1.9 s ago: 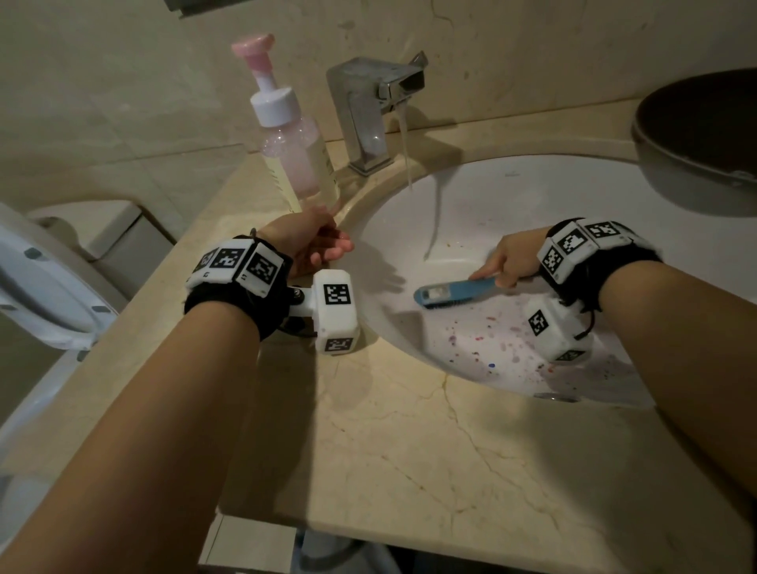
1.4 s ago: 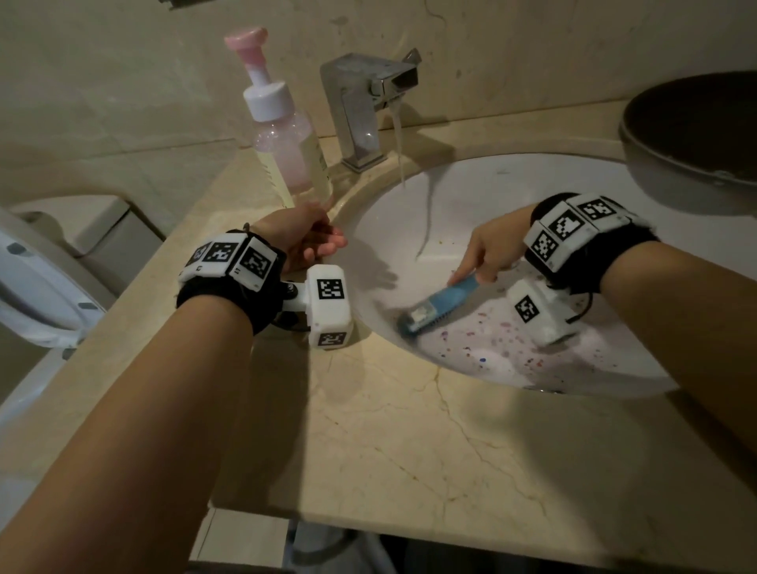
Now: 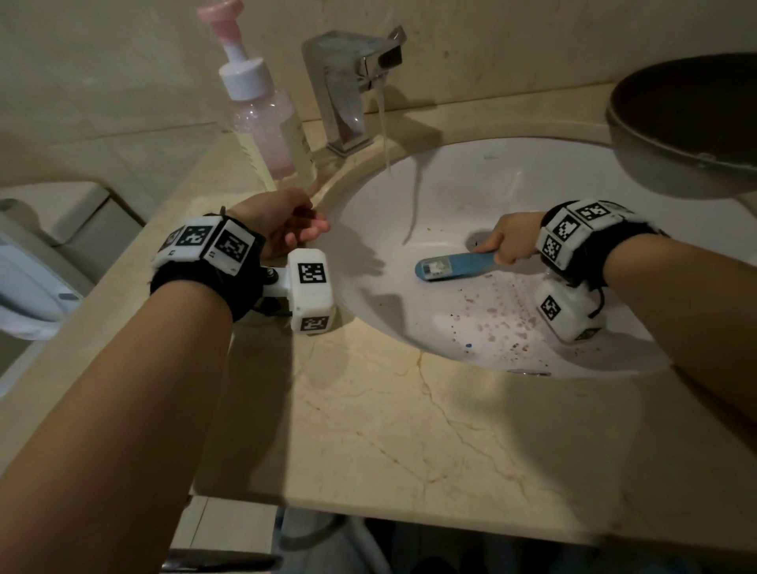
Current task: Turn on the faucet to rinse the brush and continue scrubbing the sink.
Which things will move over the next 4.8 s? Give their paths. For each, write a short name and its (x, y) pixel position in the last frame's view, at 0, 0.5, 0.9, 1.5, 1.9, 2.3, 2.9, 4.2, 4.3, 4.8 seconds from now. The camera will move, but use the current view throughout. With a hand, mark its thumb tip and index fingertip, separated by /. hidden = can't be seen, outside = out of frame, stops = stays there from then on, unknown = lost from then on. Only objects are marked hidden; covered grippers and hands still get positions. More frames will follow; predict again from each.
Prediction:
blue scrub brush: (472, 264) (460, 284) (431, 298) (467, 184) (453, 182) (468, 186) (462, 172) (432, 249) (448, 238) (494, 203)
left hand: (306, 203)/(319, 218) (315, 190)/(321, 217) (307, 198)/(319, 217) (306, 202)/(319, 217) (311, 193)/(319, 215) stops
right hand: (501, 253)/(476, 253) (493, 274)/(462, 276) (461, 290)/(432, 291) (499, 171)/(481, 165) (489, 177)/(477, 170) (499, 173)/(490, 167) (495, 167)/(480, 156) (449, 250)/(449, 245) (465, 247)/(465, 240) (523, 207)/(518, 199)

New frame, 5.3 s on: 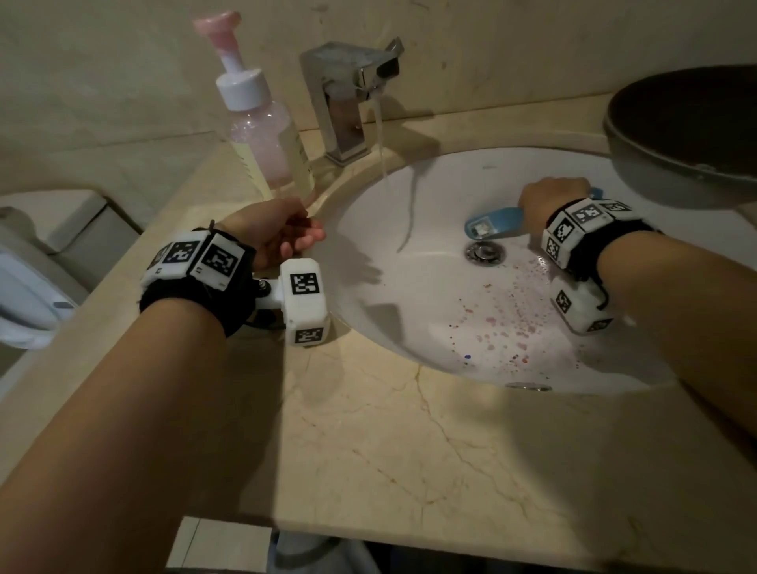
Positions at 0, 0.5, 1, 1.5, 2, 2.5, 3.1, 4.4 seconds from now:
blue scrub brush: (510, 219) (465, 230) (468, 292) (481, 281) (474, 299) (468, 287) (494, 297) (502, 299)
left hand: (305, 208)/(315, 225) (307, 206)/(315, 224) (307, 207)/(315, 225) (309, 202)/(313, 223) (306, 205)/(314, 224) (305, 231)/(323, 240) (298, 243)/(326, 246) (299, 236)/(324, 247)
right hand: (536, 231)/(539, 220) (493, 245)/(487, 249) (497, 290)/(486, 293) (513, 275)/(491, 274) (505, 290)/(485, 291) (517, 265)/(473, 278) (547, 269)/(499, 299) (548, 284)/(511, 300)

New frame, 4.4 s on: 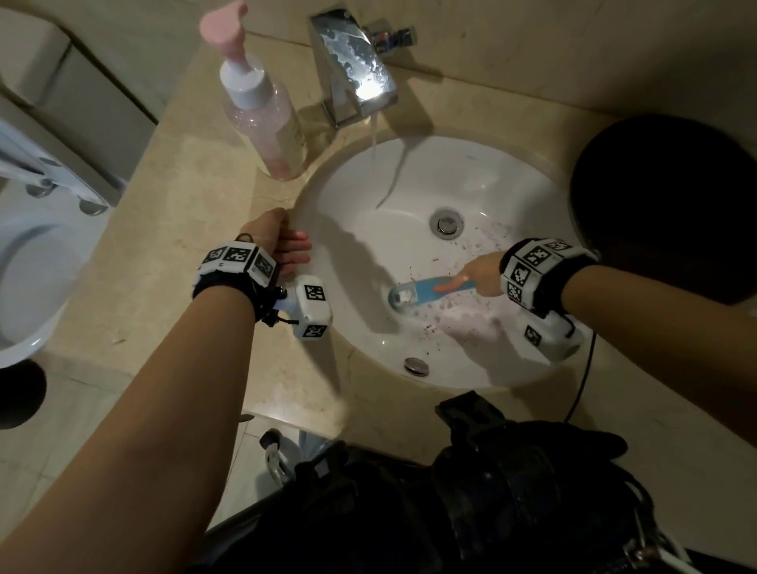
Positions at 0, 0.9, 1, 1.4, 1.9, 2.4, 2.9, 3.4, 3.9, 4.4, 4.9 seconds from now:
blue scrub brush: (434, 288) (443, 277) (423, 299) (435, 247) (447, 258) (438, 251) (457, 300) (459, 316) (450, 286) (453, 251) (459, 290)
right hand: (466, 290)/(442, 287) (476, 276)/(446, 266) (458, 285)/(430, 288) (461, 255)/(443, 248) (472, 256)/(453, 254) (468, 248)/(447, 249) (495, 291)/(474, 288) (494, 290)/(468, 294) (481, 267)/(458, 271) (473, 244)/(463, 247) (476, 274)/(474, 270)

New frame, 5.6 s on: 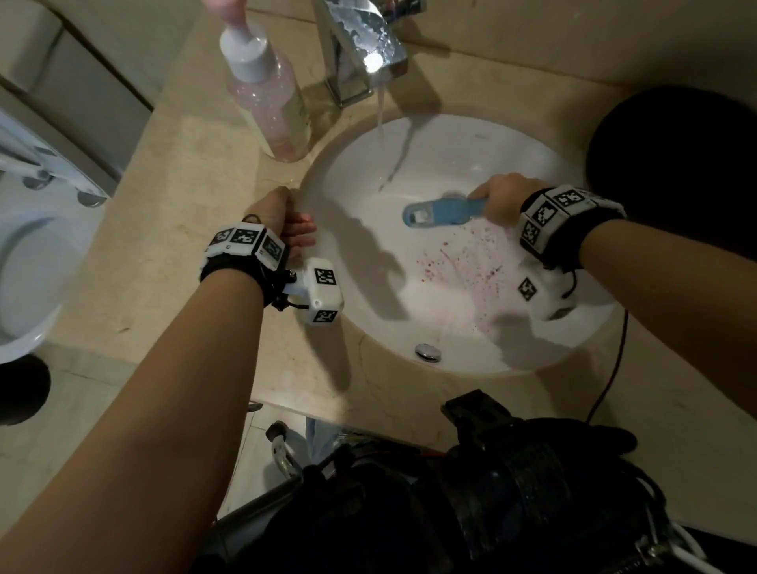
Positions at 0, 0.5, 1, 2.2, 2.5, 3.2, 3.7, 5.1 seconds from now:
blue scrub brush: (455, 211) (406, 151) (475, 297) (469, 264) (452, 275) (442, 274) (438, 298) (429, 191)
right hand: (487, 206)/(474, 208) (441, 151)/(420, 146) (496, 273)/(490, 270) (495, 249)/(491, 249) (479, 262)/(468, 263) (470, 262)/(468, 267) (465, 280)/(455, 285) (447, 202)/(451, 199)

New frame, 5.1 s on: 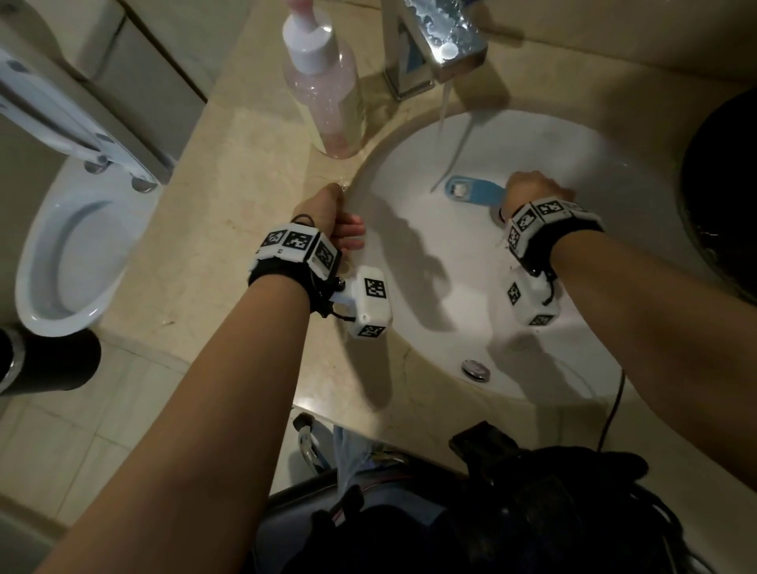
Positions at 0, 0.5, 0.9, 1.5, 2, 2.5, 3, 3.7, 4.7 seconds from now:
blue scrub brush: (485, 193) (490, 201) (475, 209) (444, 237) (473, 240) (495, 256) (519, 228) (453, 311) (432, 281)
right hand: (505, 206)/(509, 203) (509, 216)/(513, 217) (503, 214)/(494, 212) (476, 231)/(466, 233) (503, 239)/(494, 242) (527, 252)/(519, 268) (544, 234)/(544, 233) (475, 306)/(459, 315) (449, 293)/(451, 302)

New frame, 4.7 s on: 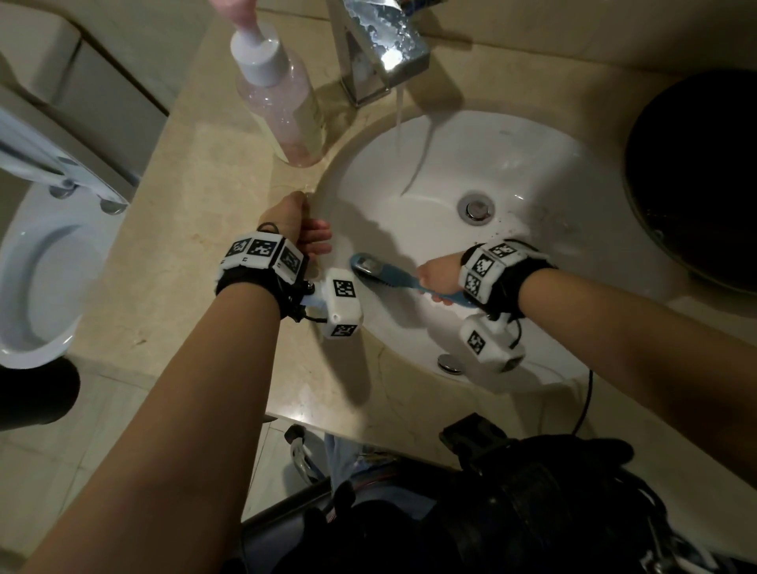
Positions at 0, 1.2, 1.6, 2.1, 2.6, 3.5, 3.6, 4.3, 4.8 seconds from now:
blue scrub brush: (405, 279) (407, 225) (435, 212) (472, 202) (491, 255) (521, 249) (521, 254) (533, 261) (511, 271)
left hand: (309, 201)/(323, 225) (310, 202)/(324, 221) (357, 213)/(368, 237) (476, 226)/(460, 250) (468, 254)/(474, 270) (497, 228)/(488, 253) (493, 233)/(486, 255) (513, 232)/(490, 251) (510, 257)/(506, 253)
right hand: (422, 290)/(425, 299) (415, 241)/(403, 240) (435, 212)/(427, 222) (464, 210)/(455, 211) (561, 252)/(542, 265) (612, 321)/(612, 304) (605, 310)/(602, 297) (686, 268)/(644, 286) (673, 275)/(647, 291)

